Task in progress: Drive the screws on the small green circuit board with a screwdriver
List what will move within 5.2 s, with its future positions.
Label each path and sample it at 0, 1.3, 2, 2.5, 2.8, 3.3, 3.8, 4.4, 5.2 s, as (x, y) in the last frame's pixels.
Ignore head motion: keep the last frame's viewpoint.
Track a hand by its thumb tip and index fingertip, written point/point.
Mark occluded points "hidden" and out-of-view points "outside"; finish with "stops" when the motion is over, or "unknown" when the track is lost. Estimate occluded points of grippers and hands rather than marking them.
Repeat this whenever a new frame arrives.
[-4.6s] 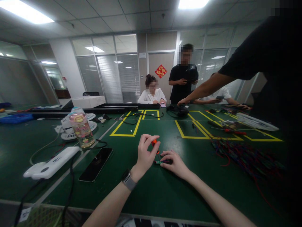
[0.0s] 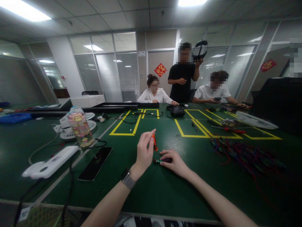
left hand: (152, 138)/(156, 131) (156, 139)/(158, 133) (155, 139)/(157, 132) (152, 139)/(156, 131) (155, 139)/(157, 131) (154, 138)/(157, 130) (158, 140)/(158, 134) (152, 139)/(156, 130) (153, 139)/(157, 130)

